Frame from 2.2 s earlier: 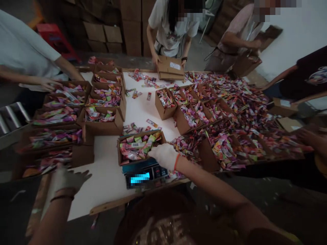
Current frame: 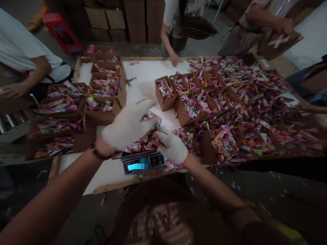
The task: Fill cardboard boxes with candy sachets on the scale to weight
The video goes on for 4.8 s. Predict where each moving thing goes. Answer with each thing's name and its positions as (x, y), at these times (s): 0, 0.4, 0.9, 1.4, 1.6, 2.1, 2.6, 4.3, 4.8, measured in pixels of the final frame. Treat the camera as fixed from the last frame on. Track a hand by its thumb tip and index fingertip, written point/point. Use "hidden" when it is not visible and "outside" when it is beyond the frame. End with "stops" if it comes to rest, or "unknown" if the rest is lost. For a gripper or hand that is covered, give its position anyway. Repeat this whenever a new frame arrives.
cardboard box of candy sachets: (141, 142) (141, 142) (141, 142) (141, 142) (141, 142) (141, 142) (137, 136) hidden hidden
cardboard box of candy sachets: (221, 144) (221, 144) (221, 144) (221, 144) (221, 144) (221, 144) (221, 144) (206, 145) (206, 143)
right hand: (154, 141)/(151, 141) (149, 148)/(150, 149) (188, 130)/(180, 129) (156, 124)/(150, 124) (154, 127)/(148, 125) (153, 132)/(154, 129) (154, 129)/(151, 127) (191, 145)/(198, 142) (209, 150)/(207, 140)

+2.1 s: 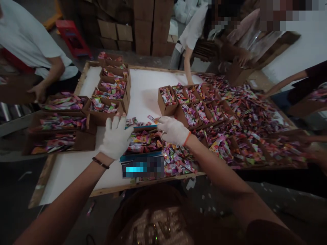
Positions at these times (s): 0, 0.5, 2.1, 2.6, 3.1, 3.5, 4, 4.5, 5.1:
cardboard box of candy sachets: (140, 142) (139, 137) hidden hidden (46, 152) (45, 156) stops
cardboard box of candy sachets: (219, 148) (219, 148) (204, 151) (205, 148) (140, 137) (141, 143) stops
right hand: (156, 134)/(156, 132) (156, 132)/(153, 130) (190, 151)/(196, 148) (207, 155)/(205, 146) (151, 151)/(143, 149) (181, 145)/(174, 136) (143, 142)/(136, 138) (191, 139)/(184, 130) (162, 140)/(158, 144)

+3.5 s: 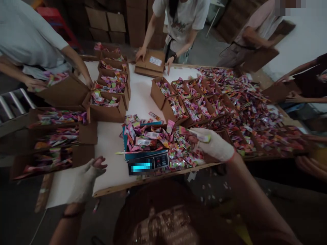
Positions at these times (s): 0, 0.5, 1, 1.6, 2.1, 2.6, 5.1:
cardboard box of candy sachets: (217, 146) (217, 146) (217, 146) (217, 146) (217, 146) (217, 146) (141, 140)
left hand: (106, 158)/(102, 159) (132, 128)/(133, 132) (174, 126)/(173, 122) (126, 145)/(128, 142) (159, 123)/(158, 123) (104, 148)/(102, 147) unknown
right hand: (188, 142)/(180, 133) (149, 141)/(142, 136) (200, 136)/(193, 127) (171, 138)/(167, 142) (168, 154)/(161, 152) (207, 139)/(199, 140) (157, 145)/(149, 136)

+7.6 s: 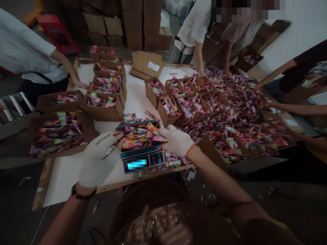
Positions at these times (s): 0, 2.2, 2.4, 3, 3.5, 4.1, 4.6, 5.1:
left hand: (121, 140)/(122, 139) (83, 150)/(95, 152) (97, 161)/(101, 160) unknown
right hand: (159, 148)/(156, 133) (169, 135)/(165, 126) (181, 151)/(183, 140) (180, 136)/(175, 130) (172, 126)/(166, 127) (166, 144)/(162, 146) (158, 141)/(154, 140) (194, 127)/(189, 127)

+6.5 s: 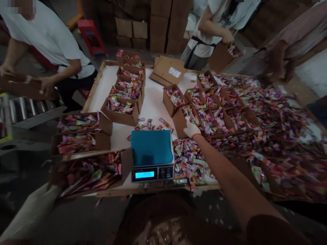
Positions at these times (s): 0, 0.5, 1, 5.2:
cardboard box of candy sachets: hidden (148, 152) (80, 157) (80, 157)
cardboard box of candy sachets: hidden (185, 125) (153, 159) (153, 159)

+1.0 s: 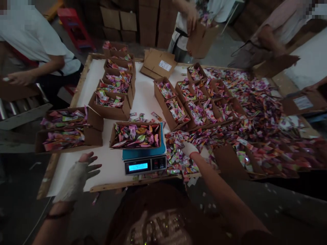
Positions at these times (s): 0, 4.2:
right hand: (182, 152)/(180, 146) (185, 137)/(177, 135)

